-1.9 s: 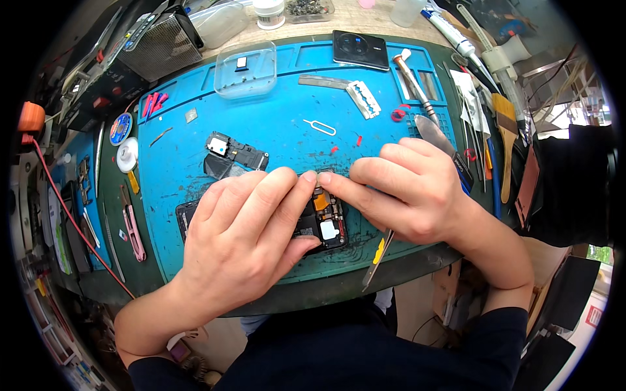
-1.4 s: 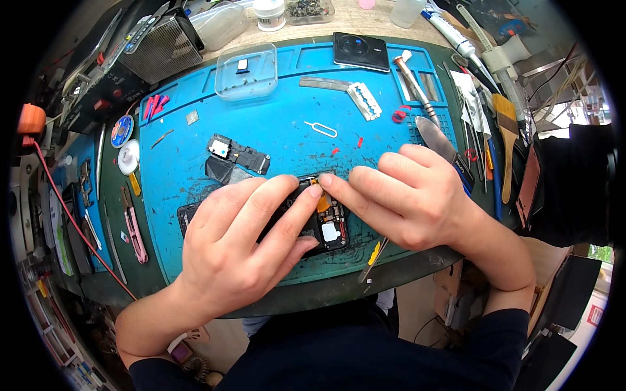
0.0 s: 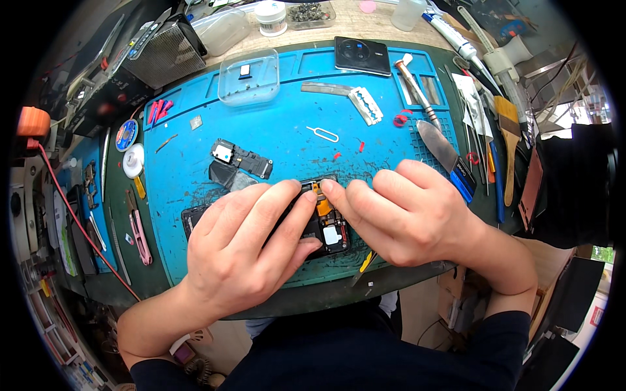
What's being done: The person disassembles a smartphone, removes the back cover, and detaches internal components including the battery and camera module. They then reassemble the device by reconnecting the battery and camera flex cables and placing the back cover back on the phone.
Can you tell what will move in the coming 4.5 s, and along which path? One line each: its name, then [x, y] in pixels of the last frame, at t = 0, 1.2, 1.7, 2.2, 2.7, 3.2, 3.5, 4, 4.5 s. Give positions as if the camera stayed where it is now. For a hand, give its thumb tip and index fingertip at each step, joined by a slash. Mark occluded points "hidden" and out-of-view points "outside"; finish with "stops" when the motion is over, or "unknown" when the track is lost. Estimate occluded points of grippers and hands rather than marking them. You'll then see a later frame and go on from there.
opened black smartphone: [311, 228] [312, 226] [313, 226] [313, 227] [314, 227] [301, 226] [284, 219] [265, 205] [262, 211]
black speaker module with film flap: [240, 163] [240, 163] [240, 163] [240, 163] [240, 163] [240, 163] [240, 163] [240, 163] [251, 155]
metal craft knife with yellow band: [370, 257] [383, 257] [383, 258] [382, 258] [375, 249] [377, 251] [381, 248] [443, 232] [429, 246]
left hand: [306, 241]/[307, 198] [297, 237]/[310, 196] [298, 236]/[310, 196] [294, 232]/[310, 195] [304, 237]/[312, 196] [313, 254]/[296, 199] [279, 258]/[280, 228] [310, 256]/[319, 241] [219, 153]/[218, 129]
right hand: [361, 207]/[335, 181] [368, 207]/[342, 187] [371, 213]/[336, 191] [368, 211]/[335, 191] [362, 209]/[333, 179] [360, 211]/[331, 178] [370, 200]/[332, 166] [399, 186]/[399, 165] [342, 126]/[332, 108]

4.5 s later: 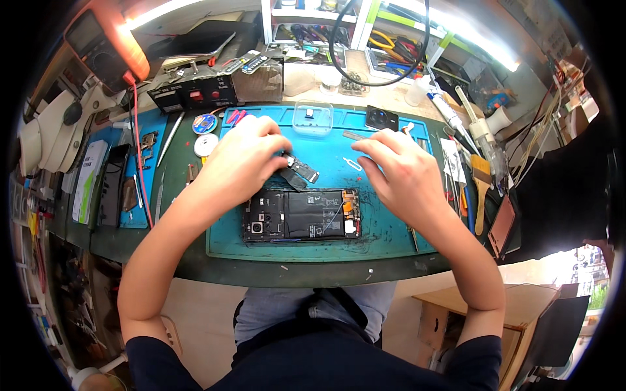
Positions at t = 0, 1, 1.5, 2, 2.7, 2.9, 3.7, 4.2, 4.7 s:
black speaker module with film flap: [298, 171] [358, 202] [344, 213] [364, 192] [359, 190] [361, 191] stops
left hand: [277, 162]/[282, 146] [322, 250]/[332, 218] [323, 248]/[323, 223] [319, 241]/[325, 227] [337, 207]/[337, 186] [335, 202]/[336, 187] [332, 188]/[339, 179] stops
right hand: [366, 162]/[361, 149] [373, 199]/[368, 180] [355, 206]/[348, 191] [377, 180]/[365, 163] [372, 190]/[369, 186] [374, 190]/[370, 186] [372, 192]/[367, 188] [375, 183]/[366, 181] [373, 185]/[364, 184]

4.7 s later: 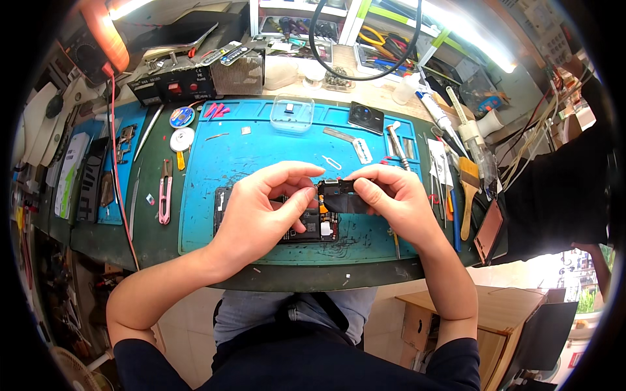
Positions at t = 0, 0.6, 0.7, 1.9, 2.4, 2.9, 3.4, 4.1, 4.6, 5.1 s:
opened black smartphone: [297, 227] [297, 227] [297, 227] [297, 227] [297, 227] [297, 227] [288, 215] [280, 192] [296, 216] [277, 230]
black speaker module with film flap: [342, 195] [345, 195] [346, 194] [353, 194] [343, 201] [348, 203] [380, 179] [390, 162] [339, 170] [234, 155]
left hand: [311, 192]/[318, 178] [307, 195]/[317, 181] [307, 196]/[315, 182] [308, 195]/[310, 188] [308, 206]/[319, 193] [308, 222]/[313, 201] [284, 227]/[286, 174] [245, 176]/[252, 153] [230, 237]/[238, 210] [226, 166]/[232, 145]
right hand: [354, 184]/[345, 183] [357, 184]/[347, 182] [357, 184]/[347, 182] [364, 184]/[353, 180] [352, 193]/[344, 189] [355, 192]/[350, 193] [387, 161]/[379, 165] [403, 148]/[394, 151] [341, 152]/[336, 153] [272, 188]/[278, 165]

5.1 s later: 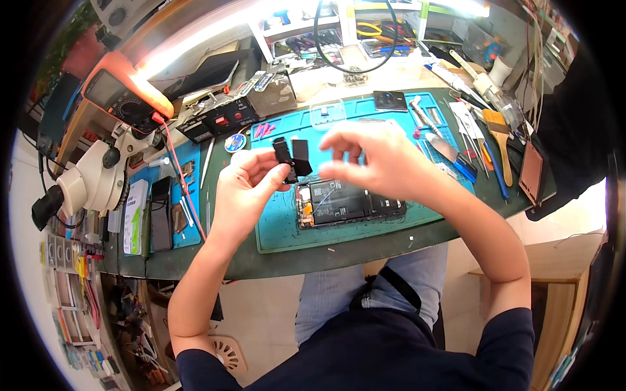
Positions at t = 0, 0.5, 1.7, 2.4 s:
black speaker module with film flap: [291, 159] [285, 159] [289, 165] [284, 171]
left hand: [286, 169]/[286, 152] [285, 168]/[280, 159] [286, 181]/[270, 145] [289, 180]/[279, 147]
right hand: [329, 176]/[329, 158] [312, 188]/[312, 182] stops

